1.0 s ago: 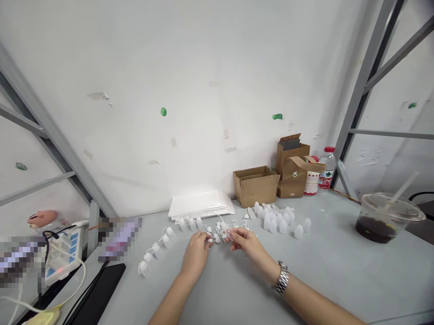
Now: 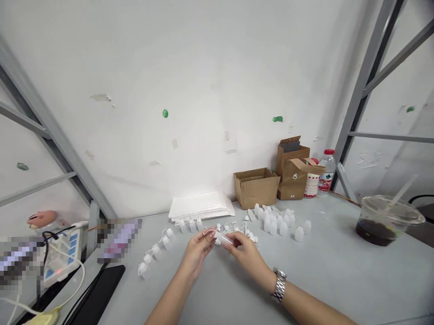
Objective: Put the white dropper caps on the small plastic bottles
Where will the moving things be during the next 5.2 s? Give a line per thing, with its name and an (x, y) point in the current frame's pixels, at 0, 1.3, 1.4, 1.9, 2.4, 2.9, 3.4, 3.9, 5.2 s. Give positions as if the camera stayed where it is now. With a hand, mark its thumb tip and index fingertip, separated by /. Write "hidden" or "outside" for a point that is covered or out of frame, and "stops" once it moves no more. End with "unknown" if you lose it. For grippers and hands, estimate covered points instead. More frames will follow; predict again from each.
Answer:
white dropper cap: (218, 235) (217, 235) (217, 235) (217, 235) (218, 236) (212, 243) (218, 240) (217, 234) (211, 244)
left hand: (214, 233)/(215, 228) (217, 234)/(216, 225) (217, 234)/(216, 226) (216, 234)/(214, 226) (222, 242)/(220, 230) (213, 231)/(215, 235) (216, 233)/(212, 227) (213, 230)/(210, 223) (203, 228)/(204, 221)
right hand: (223, 243)/(223, 242) (230, 230)/(228, 251) (230, 229)/(227, 249) (228, 230)/(225, 249) (228, 233)/(229, 248) (225, 246)/(225, 250) (225, 237)/(227, 252) (228, 232)/(228, 245) (223, 240)/(228, 254)

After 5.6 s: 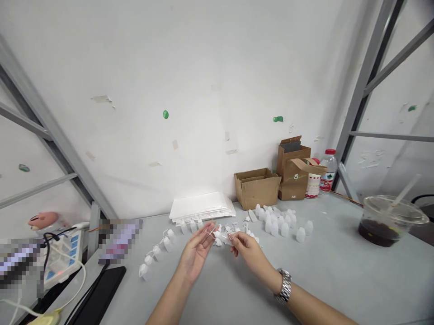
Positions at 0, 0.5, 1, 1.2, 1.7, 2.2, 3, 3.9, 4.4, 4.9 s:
small translucent plastic bottle: (226, 238) (223, 241) (223, 240) (223, 240) (223, 242) (224, 243) (204, 233) (192, 236) (186, 237) (186, 237)
white dropper cap: (218, 235) (215, 237) (215, 237) (215, 237) (216, 238) (217, 241) (202, 230) (191, 232) (184, 233) (184, 233)
left hand: (207, 231)/(209, 222) (207, 231)/(210, 226) (206, 231)/(209, 227) (207, 231)/(209, 227) (209, 230)/(210, 224) (213, 234)/(207, 221) (208, 231)/(207, 229) (189, 232)/(184, 226) (211, 240)/(214, 234) (221, 249)/(221, 235)
right hand: (229, 234)/(231, 247) (227, 238)/(229, 248) (228, 237)/(229, 247) (227, 238)/(228, 248) (226, 239)/(229, 251) (226, 242)/(230, 253) (228, 240)/(223, 236) (232, 234)/(229, 235) (269, 219)/(275, 221) (269, 220)/(271, 223)

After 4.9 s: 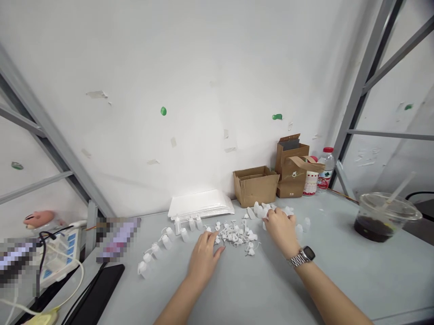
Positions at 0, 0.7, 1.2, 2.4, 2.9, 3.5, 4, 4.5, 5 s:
small translucent plastic bottle: hidden (227, 258) (227, 262) (225, 246) stops
left hand: (220, 246)/(220, 233) (221, 249)/(233, 236) (218, 238)/(222, 238) (211, 227)/(212, 227) (218, 233)/(219, 230) (223, 238)/(224, 229) (219, 234)/(225, 234) stops
right hand: (267, 218)/(270, 220) (227, 255)/(225, 254) (225, 270)/(224, 264) (224, 252)/(229, 257) (225, 250)/(231, 257) (224, 252)/(230, 259) (220, 250)/(223, 252) (220, 247)/(226, 251) (225, 241)/(224, 255)

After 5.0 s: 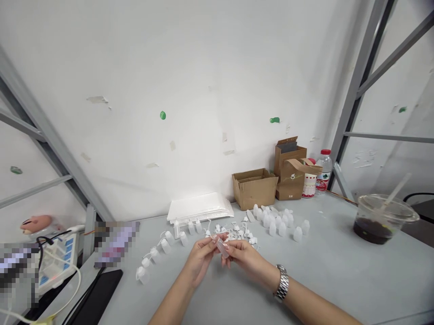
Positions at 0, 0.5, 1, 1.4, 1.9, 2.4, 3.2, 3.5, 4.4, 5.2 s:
small translucent plastic bottle: (222, 248) (222, 244) (222, 244) (222, 247) (223, 241) (223, 244) (223, 244) (223, 245) (223, 243) (229, 226)
thin white cap tether ring: (215, 236) (215, 233) (215, 233) (214, 236) (213, 235) (215, 235) (216, 235) (217, 236) (217, 235) (227, 219)
left hand: (218, 238)/(226, 238) (215, 234)/(225, 235) (217, 237)/(225, 233) (216, 237)/(220, 236) (217, 237)/(220, 235) (217, 237)/(224, 234) (217, 236)/(225, 233) (218, 237)/(225, 234) (219, 237)/(224, 234) (213, 243)/(215, 243)
right hand: (224, 244)/(223, 259) (224, 244)/(222, 253) (223, 243)/(221, 251) (222, 245)/(222, 255) (225, 242)/(221, 246) (223, 244)/(224, 253) (227, 240)/(221, 253) (227, 239)/(221, 255) (225, 245)/(224, 252) (233, 227)/(234, 241)

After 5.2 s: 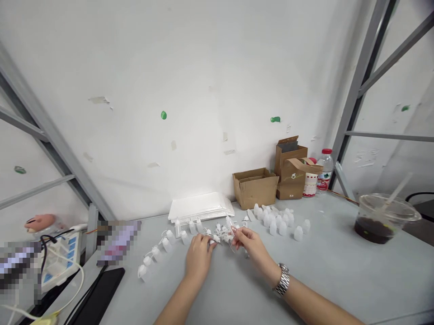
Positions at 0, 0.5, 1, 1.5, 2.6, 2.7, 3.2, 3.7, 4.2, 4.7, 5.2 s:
small translucent plastic bottle: (230, 226) (228, 234) (226, 241) (226, 241) (226, 238) (226, 239) (226, 238) (226, 237) (226, 243) (224, 241) (223, 240)
white dropper cap: (212, 242) (217, 233) (217, 236) (217, 238) (218, 235) (218, 236) (218, 233) (218, 232) (219, 238) stops
left hand: (214, 242)/(215, 242) (213, 232)/(212, 228) (215, 233)/(213, 227) (214, 233)/(218, 232) (215, 233)/(215, 232) (216, 233)/(215, 233) (213, 232)/(211, 226) (220, 238)/(221, 229) (218, 236)/(221, 231) stops
right hand: (234, 227)/(235, 240) (228, 239)/(233, 238) (227, 245)/(231, 243) (229, 246)/(231, 245) (226, 237)/(225, 243) (225, 240)/(227, 241) (230, 231)/(228, 247) (234, 228)/(228, 251) (227, 237)/(227, 253) (224, 241)/(228, 248) (225, 240)/(224, 244)

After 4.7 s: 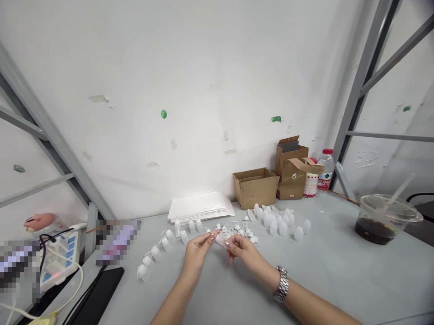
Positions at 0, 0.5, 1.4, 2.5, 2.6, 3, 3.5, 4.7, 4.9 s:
small translucent plastic bottle: (224, 241) (223, 240) (226, 240) (225, 240) (225, 241) (226, 241) (226, 242) (220, 244) (183, 265)
white dropper cap: (218, 237) (218, 236) (219, 239) (215, 236) (216, 236) (216, 238) (217, 239) (213, 241) (180, 265)
left hand: (217, 234)/(219, 229) (216, 234)/(219, 229) (218, 237)/(221, 249) (207, 228)/(212, 224) (207, 229)/(213, 225) (209, 229)/(214, 227) (211, 229)/(216, 230) (217, 243)/(219, 237) (186, 267)/(187, 261)
right hand: (224, 241)/(228, 248) (225, 240)/(224, 245) (225, 239)/(227, 243) (226, 242)/(229, 248) (226, 243)/(229, 249) (226, 242)/(229, 246) (227, 244)/(229, 246) (225, 245)/(221, 253) (221, 254)/(215, 250)

